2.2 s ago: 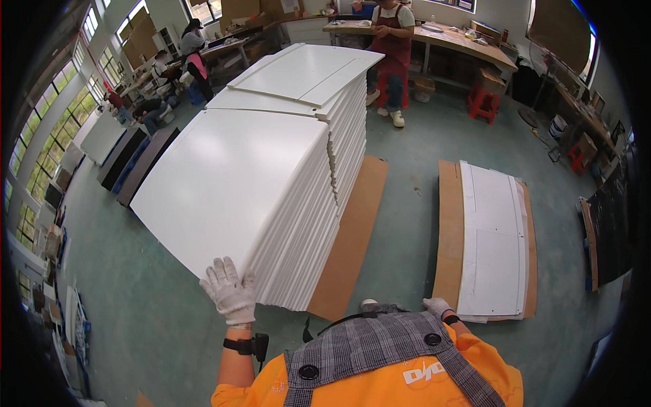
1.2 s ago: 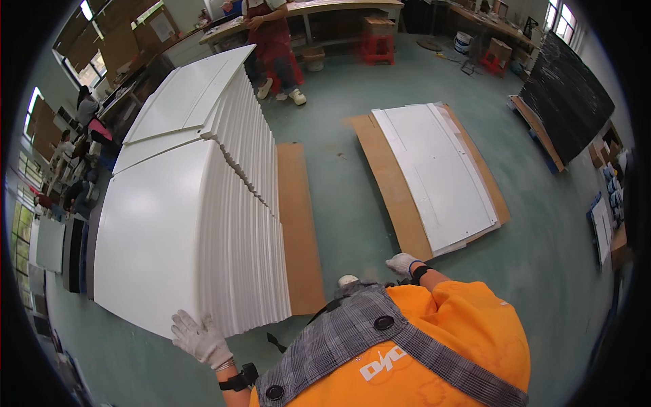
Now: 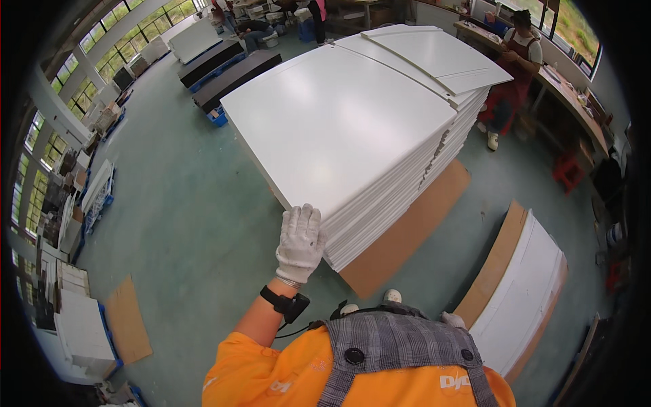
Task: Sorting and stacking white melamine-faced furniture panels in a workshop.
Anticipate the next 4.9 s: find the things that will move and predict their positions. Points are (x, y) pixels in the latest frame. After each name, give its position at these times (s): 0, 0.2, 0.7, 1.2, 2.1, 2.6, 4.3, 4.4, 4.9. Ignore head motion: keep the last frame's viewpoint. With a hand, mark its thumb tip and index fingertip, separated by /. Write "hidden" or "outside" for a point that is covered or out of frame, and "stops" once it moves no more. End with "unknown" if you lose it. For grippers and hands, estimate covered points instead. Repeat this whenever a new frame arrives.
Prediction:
left hand: (323, 231)/(315, 210) (305, 230)/(295, 214) (306, 236)/(306, 211) (281, 230)/(289, 203) (314, 234)/(319, 204) (305, 206)/(303, 175) (308, 202)/(301, 164) (302, 197)/(299, 159) (295, 186)/(292, 159)
right hand: (442, 316)/(441, 320) (438, 312)/(436, 320) (423, 329)/(421, 336) (429, 319)/(426, 327) (431, 310)/(429, 317) (430, 307)/(427, 317) (450, 308)/(446, 316) (449, 307)/(446, 315) (443, 317)/(441, 323)

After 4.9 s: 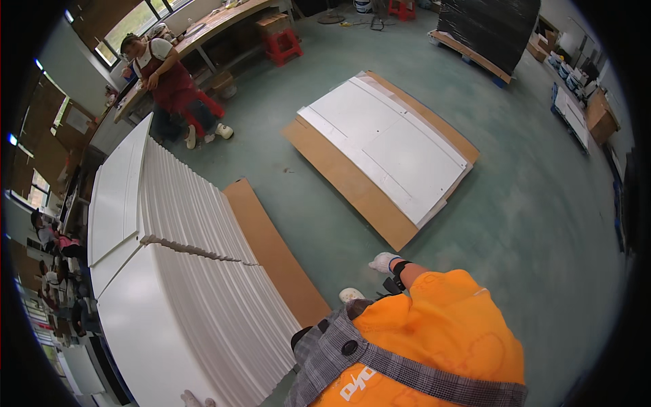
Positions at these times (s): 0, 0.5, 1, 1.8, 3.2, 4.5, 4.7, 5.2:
large white melamine panel: (142, 336) (142, 336) (142, 336) (142, 336) (158, 336) (153, 347) (152, 348) (126, 345)
right hand: (369, 266)/(377, 265) (362, 268)/(369, 266) (370, 267)/(377, 267) (365, 271)/(372, 272) (227, 383)/(227, 380) (223, 375)/(225, 380) (219, 376)/(222, 382) outside

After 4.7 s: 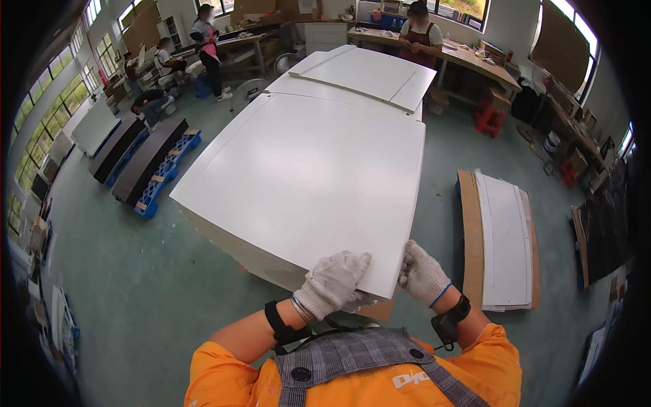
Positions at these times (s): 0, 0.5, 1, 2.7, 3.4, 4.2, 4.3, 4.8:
large white melamine panel: (313, 170) (332, 136) (231, 87) (175, 63) (176, 69) (186, 62) (187, 63) (236, 64)
left hand: (364, 296)/(365, 253) (329, 238)/(355, 185) (224, 84)/(193, 82) (96, 38)/(97, 48) (92, 48)/(90, 56) (96, 49)/(99, 48) (98, 48)/(104, 45) (198, 66)/(186, 57)
right hand: (410, 243)/(403, 250) (422, 189)/(410, 179) outside (360, 266)/(374, 242) (361, 268)/(372, 244) (359, 170)/(363, 149) (347, 72)/(340, 72) outside

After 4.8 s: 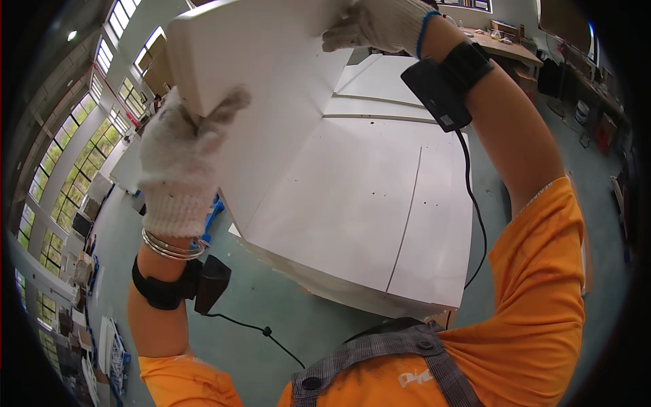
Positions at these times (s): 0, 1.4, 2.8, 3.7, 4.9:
large white melamine panel: (270, 92) (319, 81) (326, 102) (370, 116) (401, 154)
left hand: (240, 104)/(222, 95) (224, 207)/(237, 199) (227, 213)/(244, 204) (239, 214)/(256, 209) (268, 230)/(285, 226)
right hand: outside/(337, 0) (394, 2)/(375, 27) (399, 5)/(395, 34) (436, 40)/(424, 59) (472, 127)/(463, 143)

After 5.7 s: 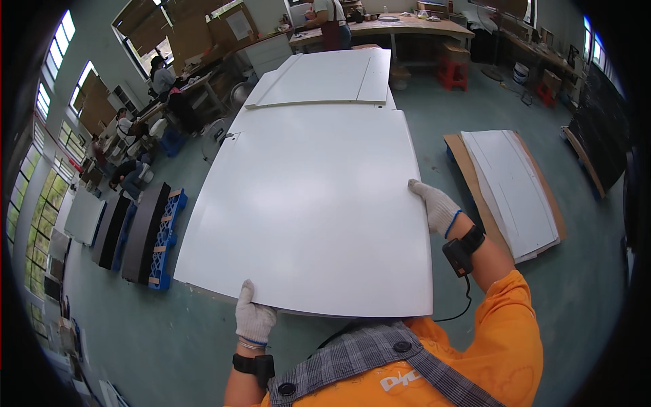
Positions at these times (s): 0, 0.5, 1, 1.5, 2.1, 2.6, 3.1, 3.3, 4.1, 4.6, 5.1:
large white melamine panel: (310, 193) (323, 196) (327, 193) (318, 198) (320, 196) (329, 192) (326, 192) (320, 194) (309, 202) stops

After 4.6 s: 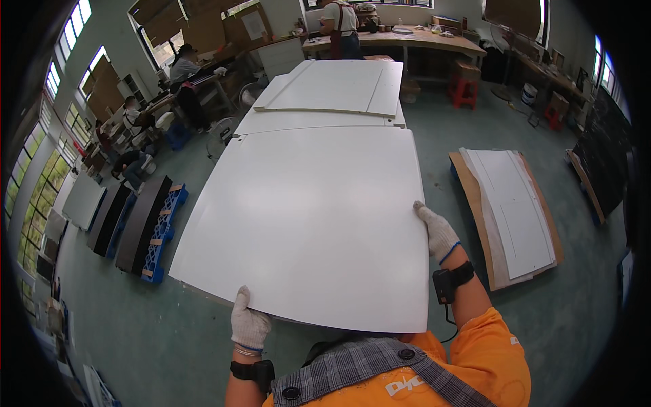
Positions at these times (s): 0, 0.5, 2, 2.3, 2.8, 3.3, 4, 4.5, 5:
large white melamine panel: (312, 214) (313, 211) (330, 204) (324, 206) (323, 207) (322, 206) (338, 208) stops

